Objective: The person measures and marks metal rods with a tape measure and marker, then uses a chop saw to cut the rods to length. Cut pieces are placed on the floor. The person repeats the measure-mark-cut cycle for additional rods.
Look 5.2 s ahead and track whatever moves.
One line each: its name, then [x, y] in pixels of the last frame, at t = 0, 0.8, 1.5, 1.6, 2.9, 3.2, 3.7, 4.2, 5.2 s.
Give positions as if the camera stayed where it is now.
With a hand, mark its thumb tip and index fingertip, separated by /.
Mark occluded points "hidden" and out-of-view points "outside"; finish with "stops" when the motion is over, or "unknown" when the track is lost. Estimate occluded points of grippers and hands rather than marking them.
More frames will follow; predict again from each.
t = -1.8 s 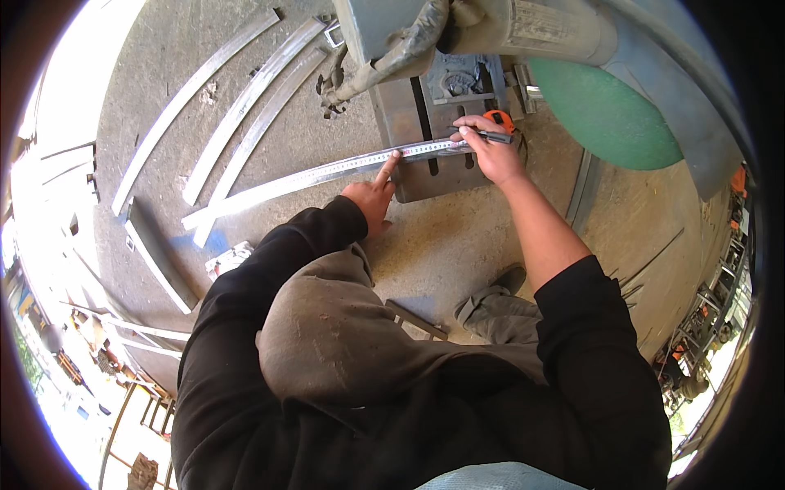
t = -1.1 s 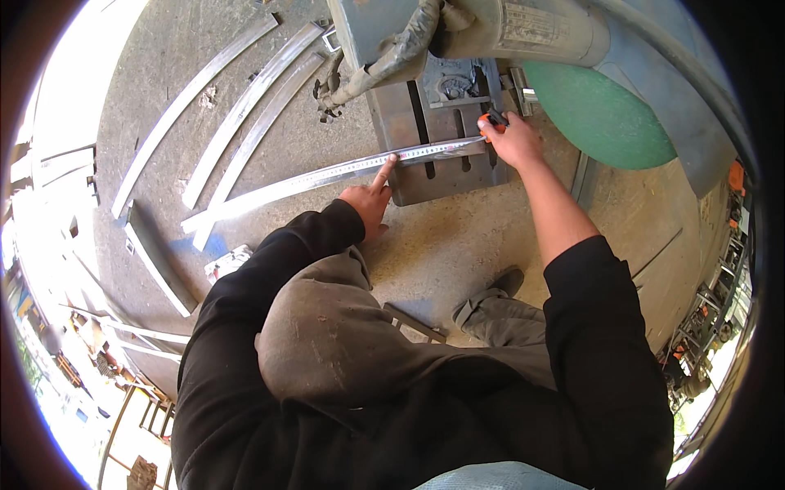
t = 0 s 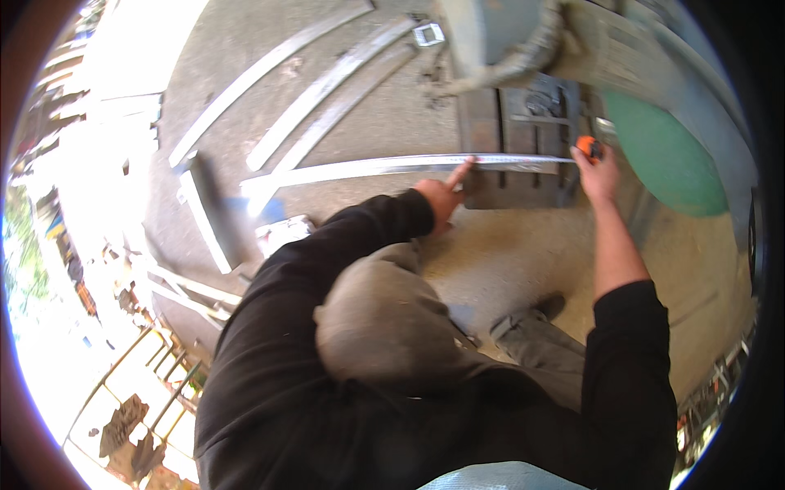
orange tape measure: [590, 148] [594, 151] [591, 151] [591, 152] [590, 152] [591, 154] [613, 175] [644, 234] [634, 305]
black marker: [597, 151] [602, 153] [598, 153] [598, 153] [598, 154] [600, 156] [621, 176] [624, 230] [656, 253]
flat metal bar: [399, 165] [391, 165] [412, 164] [412, 164] [416, 167] [418, 168] [399, 187] [277, 374] [277, 374]
left hand: [447, 227]/[459, 197] [448, 224]/[457, 202] [446, 225]/[451, 200] [446, 225]/[451, 200] [446, 223]/[450, 201] [445, 223]/[447, 199] [440, 216]/[437, 196] [423, 197]/[427, 184] [425, 233]/[427, 205]
right hand: [573, 148]/[593, 148] [579, 150]/[600, 148] [577, 151]/[598, 151] [577, 151]/[599, 151] [576, 154]/[600, 152] [578, 155]/[604, 153] [597, 171]/[625, 170] [630, 218]/[650, 215] [621, 239]/[637, 221]

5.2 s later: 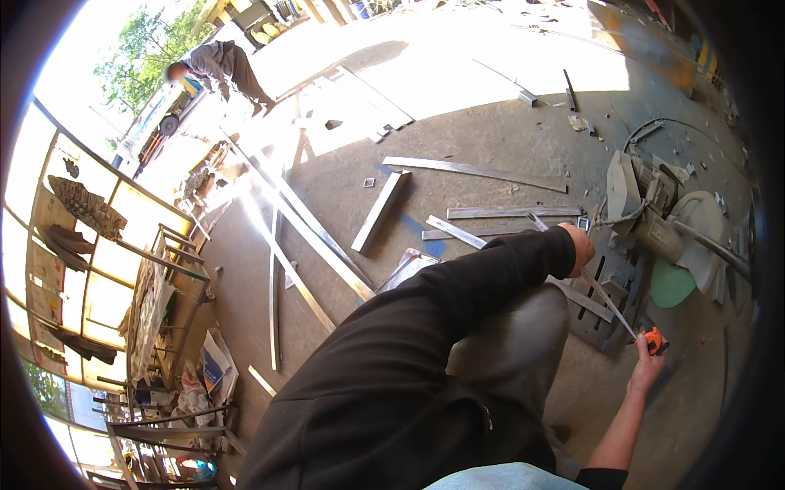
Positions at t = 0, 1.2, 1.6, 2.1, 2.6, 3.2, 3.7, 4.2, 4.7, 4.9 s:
orange tape measure: [653, 342] [668, 392] [651, 384] [618, 247] [464, 311] [469, 306] [473, 302] stops
black marker: [661, 349] [673, 406] [659, 400] [648, 401] [621, 392] [614, 352] [634, 368] [656, 385] [644, 374] [638, 375]
left hand: [571, 271]/[575, 264] [636, 357]/[638, 351] [618, 392]/[638, 361] [607, 261]/[604, 252] [462, 315]/[456, 319] [619, 318]/[619, 292] [592, 376]/[591, 361] [616, 332]/[608, 329] [617, 342]/[608, 343] [610, 352]/[607, 347]
right hand: [643, 336]/[653, 331] [664, 389]/[672, 380] [647, 382]/[657, 377] [660, 386]/[648, 381] [634, 372]/[618, 380] [607, 348]/[601, 354] [596, 377]/[595, 378] [676, 378]/[656, 377] [662, 376]/[650, 373] [655, 373]/[640, 372]

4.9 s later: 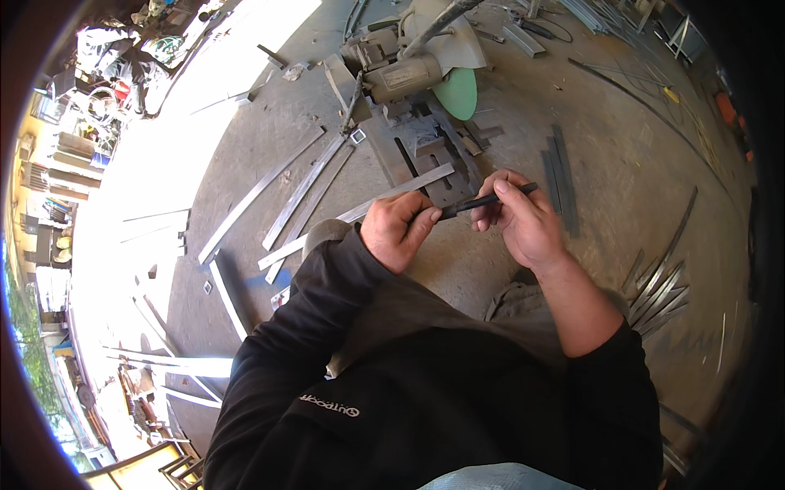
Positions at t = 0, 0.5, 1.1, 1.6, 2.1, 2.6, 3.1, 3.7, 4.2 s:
orange tape measure: [344, 282] [344, 282] [344, 282] [344, 282] [344, 282] [347, 247] [353, 191] [421, 209] [460, 213]
black marker: [488, 200] [467, 235] [308, 233] [336, 251] [338, 296] hidden hidden hidden hidden
left hand: [435, 218]/[430, 217] [437, 254]/[426, 244] [301, 250]/[297, 255] [331, 266]/[328, 270] [348, 307]/[336, 306] [348, 281]/[342, 285] [371, 207]/[354, 184] [416, 194]/[421, 189] [388, 197]/[384, 188]
right hand: [502, 179]/[488, 195] [485, 215]/[466, 226] [555, 189]/[533, 198] [524, 219]/[513, 225] [509, 245]/[506, 250] [496, 252]/[494, 257] [420, 200]/[415, 212] [412, 205]/[418, 204] [458, 218]/[463, 219]

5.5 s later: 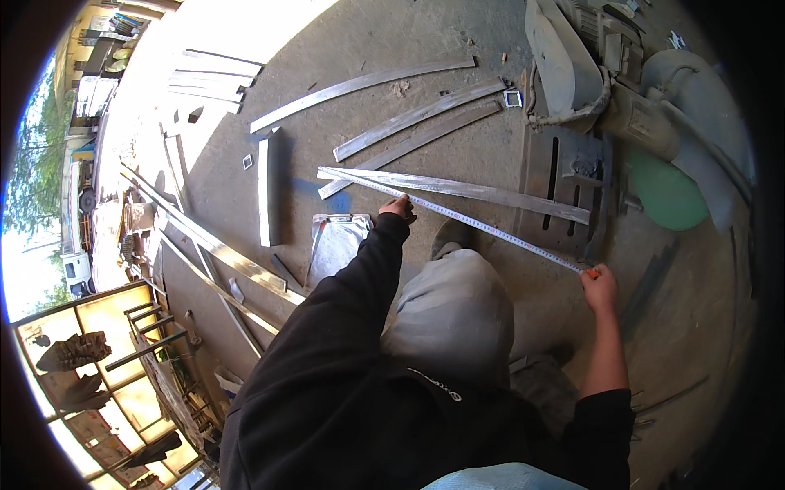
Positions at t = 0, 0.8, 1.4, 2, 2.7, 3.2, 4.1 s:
orange tape measure: [590, 273] [608, 231] [607, 222] [608, 221] [597, 240] [424, 230] hidden
left hand: [404, 194]/[407, 200] [400, 184]/[402, 190] [402, 182]/[404, 190] [403, 182]/[404, 190] [415, 184]/[415, 189] [406, 209]/[409, 212] [431, 199]/[434, 174]
right hand: [583, 274]/[594, 278] [598, 232]/[610, 235] [599, 224]/[610, 225] [598, 224]/[610, 225] [584, 239]/[595, 244] [527, 273]/[538, 257] [641, 354]/[650, 332]

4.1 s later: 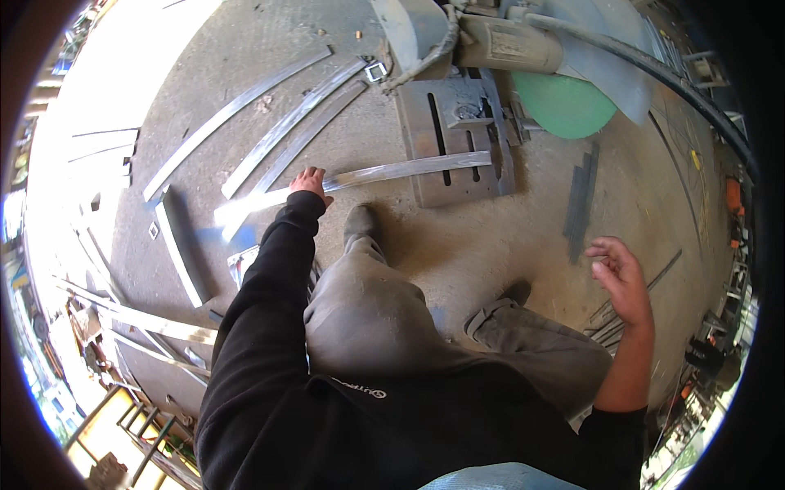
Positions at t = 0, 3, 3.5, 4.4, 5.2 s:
flat metal bar: [351, 179] [391, 165] [390, 145] [373, 139] [255, 175]
chop saw with green blade: [510, 47] hidden hidden [467, 96] [447, 99]
left hand: [328, 199]/[322, 174] [350, 184]/[340, 175] [358, 161]/[348, 157] [350, 151]/[339, 144] [342, 150]/[331, 138]

